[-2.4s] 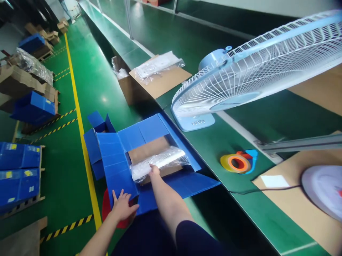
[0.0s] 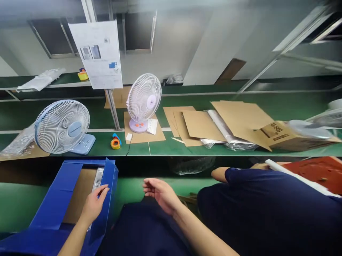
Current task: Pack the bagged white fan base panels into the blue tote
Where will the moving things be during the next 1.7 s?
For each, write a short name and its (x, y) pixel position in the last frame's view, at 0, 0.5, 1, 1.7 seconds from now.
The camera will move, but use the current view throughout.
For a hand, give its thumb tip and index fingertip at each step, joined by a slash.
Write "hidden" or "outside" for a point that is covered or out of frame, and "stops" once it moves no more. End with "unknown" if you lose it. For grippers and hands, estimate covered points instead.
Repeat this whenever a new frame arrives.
left hand: (107, 190)/(107, 188) (199, 168)/(196, 176) (252, 165)/(240, 173) (236, 150)/(233, 163)
right hand: (148, 180)/(143, 182) (207, 172)/(194, 167) (250, 179)/(241, 168) (231, 167)/(224, 157)

